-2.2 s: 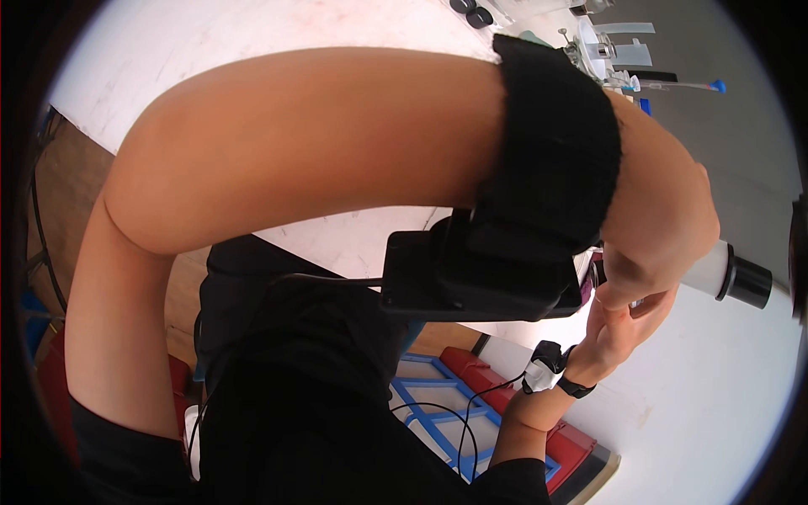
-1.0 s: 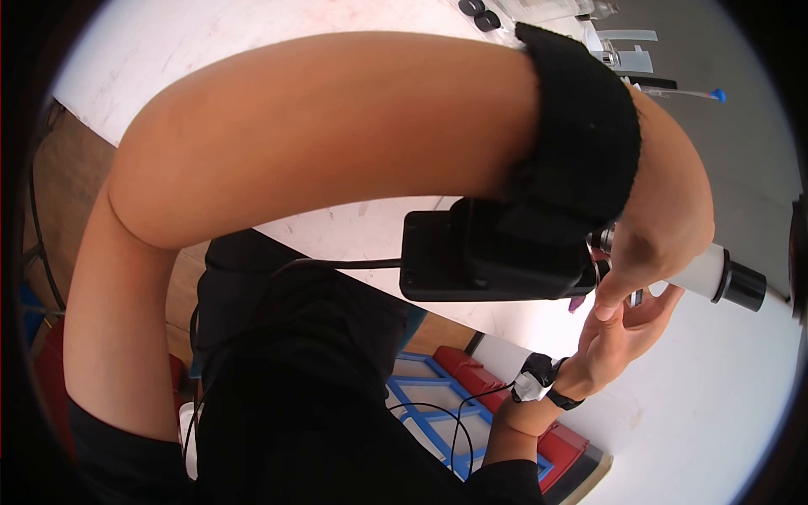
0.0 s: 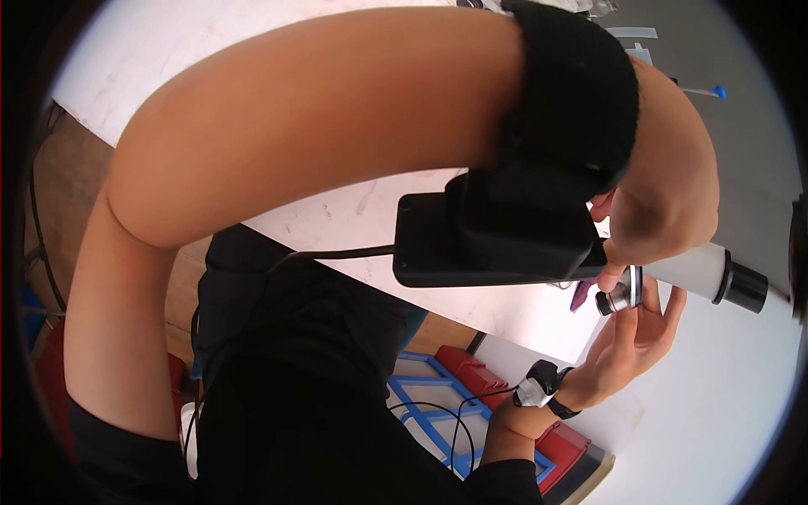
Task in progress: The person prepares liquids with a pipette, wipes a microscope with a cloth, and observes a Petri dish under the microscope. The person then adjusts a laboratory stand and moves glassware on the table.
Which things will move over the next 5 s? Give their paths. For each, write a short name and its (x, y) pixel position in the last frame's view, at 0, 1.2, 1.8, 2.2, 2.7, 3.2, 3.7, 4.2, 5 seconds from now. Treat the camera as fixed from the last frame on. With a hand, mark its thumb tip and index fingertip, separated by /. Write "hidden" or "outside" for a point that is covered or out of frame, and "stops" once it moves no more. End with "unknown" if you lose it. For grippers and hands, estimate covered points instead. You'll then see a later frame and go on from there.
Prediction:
white and black microscope: (650, 265) (650, 271) (647, 269) (643, 265) (647, 277) (643, 272) (642, 272) (640, 273) (637, 277)
left hand: (655, 262)/(634, 224) (646, 259)/(633, 225) (648, 269)/(635, 233) (646, 245)/(633, 209) (620, 246)/(638, 225) (558, 199)/(600, 184) (516, 167)/(561, 149) (473, 149)/(520, 124) (381, 118)/(417, 80)
right hand: (626, 288)/(667, 259) (607, 288)/(661, 244) (630, 307)/(677, 282) (608, 295)/(675, 258) (608, 305)/(670, 255) (606, 302)/(666, 253) (601, 302)/(664, 252) (544, 299)/(624, 254) (542, 265)/(611, 249)

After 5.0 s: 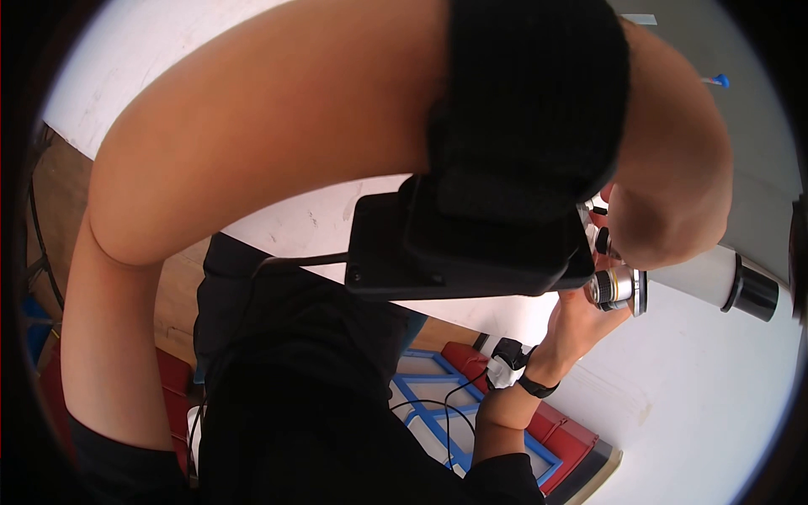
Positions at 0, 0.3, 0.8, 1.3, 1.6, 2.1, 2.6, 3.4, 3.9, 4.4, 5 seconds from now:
white and black microscope: (650, 273) (645, 274) (641, 246) (649, 240) (748, 220) (674, 263) (618, 217) (627, 187) (627, 190) (625, 186) (647, 191)
left hand: (366, 108)/(403, 65) (323, 113)/(353, 68) (255, 108)/(270, 58) (336, 87)/(380, 38) (413, 107)/(470, 69) (550, 134)/(602, 122) (600, 152)/(659, 158) (577, 137)/(659, 162) (585, 140)/(662, 160) (590, 143)/(654, 161) (632, 134)/(657, 110)
right hand: (548, 261)/(619, 241) (544, 256)/(615, 239) (554, 256)/(625, 232) (580, 239)/(623, 219) (558, 224)/(592, 198) (570, 218)/(585, 190) (563, 209)/(561, 189) (586, 217)/(646, 171) (595, 242)/(640, 181) (580, 203)/(652, 171) (583, 223)/(653, 168)

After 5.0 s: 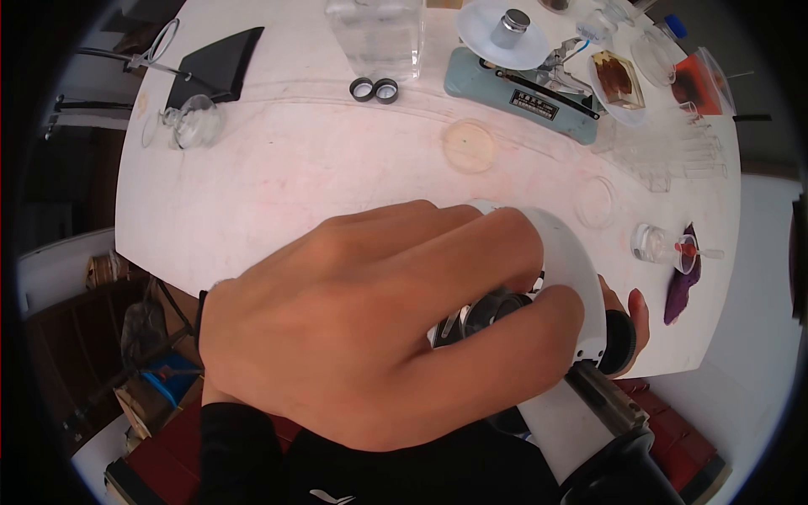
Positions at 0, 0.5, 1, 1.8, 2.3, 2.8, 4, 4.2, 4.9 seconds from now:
white and black microscope: (555, 372) (563, 374) (570, 385) (559, 369) (566, 392) (544, 346) stops
left hand: (484, 345)/(541, 294) (493, 360)/(541, 307) (482, 368)/(531, 312) (487, 363)/(516, 292) (499, 342)/(521, 320) (433, 358)/(501, 219) (472, 316)/(497, 230) (470, 315)/(495, 226) (463, 315)/(491, 233)
right hand: (537, 359)/(640, 287) (536, 350)/(633, 292) (546, 349)/(627, 281) (543, 350)/(628, 285) (543, 354)/(633, 281) (542, 344)/(562, 254) (492, 322)/(540, 224) (491, 316)/(537, 224) (492, 309)/(535, 228)

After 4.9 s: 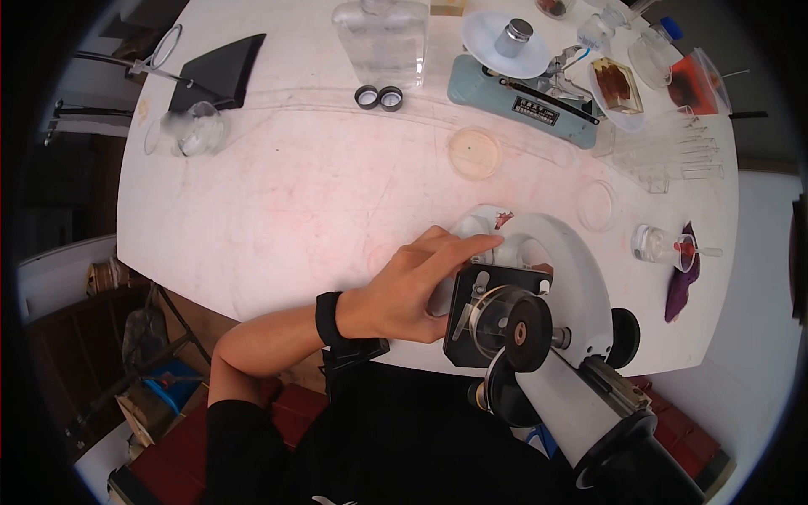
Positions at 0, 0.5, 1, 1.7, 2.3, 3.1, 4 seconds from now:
left hand: (470, 319)/(497, 238) (466, 317)/(495, 239) (455, 303)/(495, 233) stops
right hand: (498, 312)/(539, 232) (498, 313)/(535, 233) (499, 311)/(535, 233) (499, 323)/(531, 236) (500, 327)/(532, 240) (501, 324)/(532, 239) (500, 316)/(523, 244)

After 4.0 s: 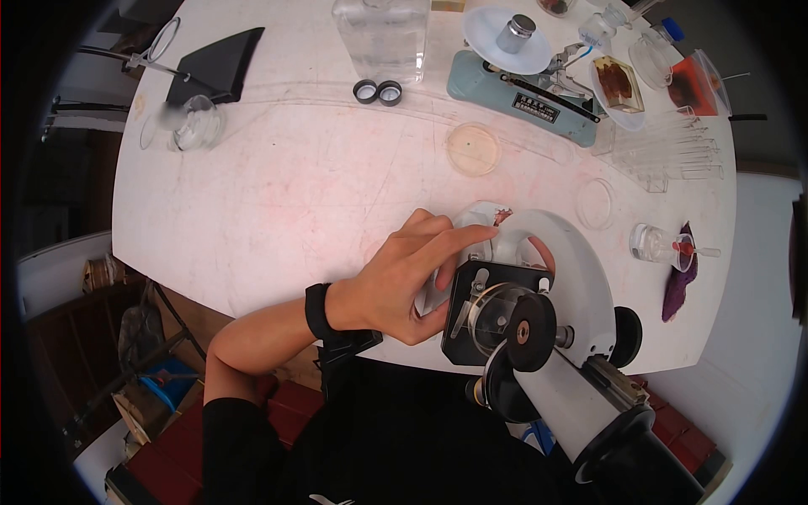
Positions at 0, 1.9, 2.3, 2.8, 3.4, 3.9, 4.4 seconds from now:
left hand: (449, 298)/(492, 236) (452, 300)/(493, 241) (442, 303)/(486, 233) (434, 254)/(441, 153) (460, 292)/(498, 193) (463, 295)/(502, 195) unknown

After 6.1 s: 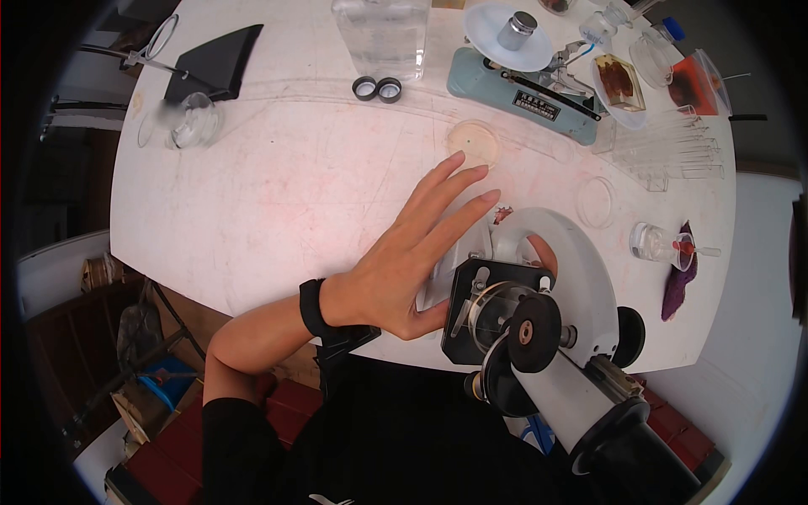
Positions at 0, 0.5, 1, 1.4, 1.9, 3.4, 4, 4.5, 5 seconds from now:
white and black microscope: (554, 350) (553, 349) (553, 347) (551, 344) (525, 313) (528, 311) (525, 317) (537, 337) (543, 359)
right hand: (479, 330)/(493, 273) (476, 339)/(489, 283) (473, 348)/(486, 294) (472, 357)/(485, 303) (513, 329)/(535, 249) (533, 405)/(564, 383) (523, 399)/(573, 349) (510, 402)/(556, 331) (511, 407)/(545, 328)

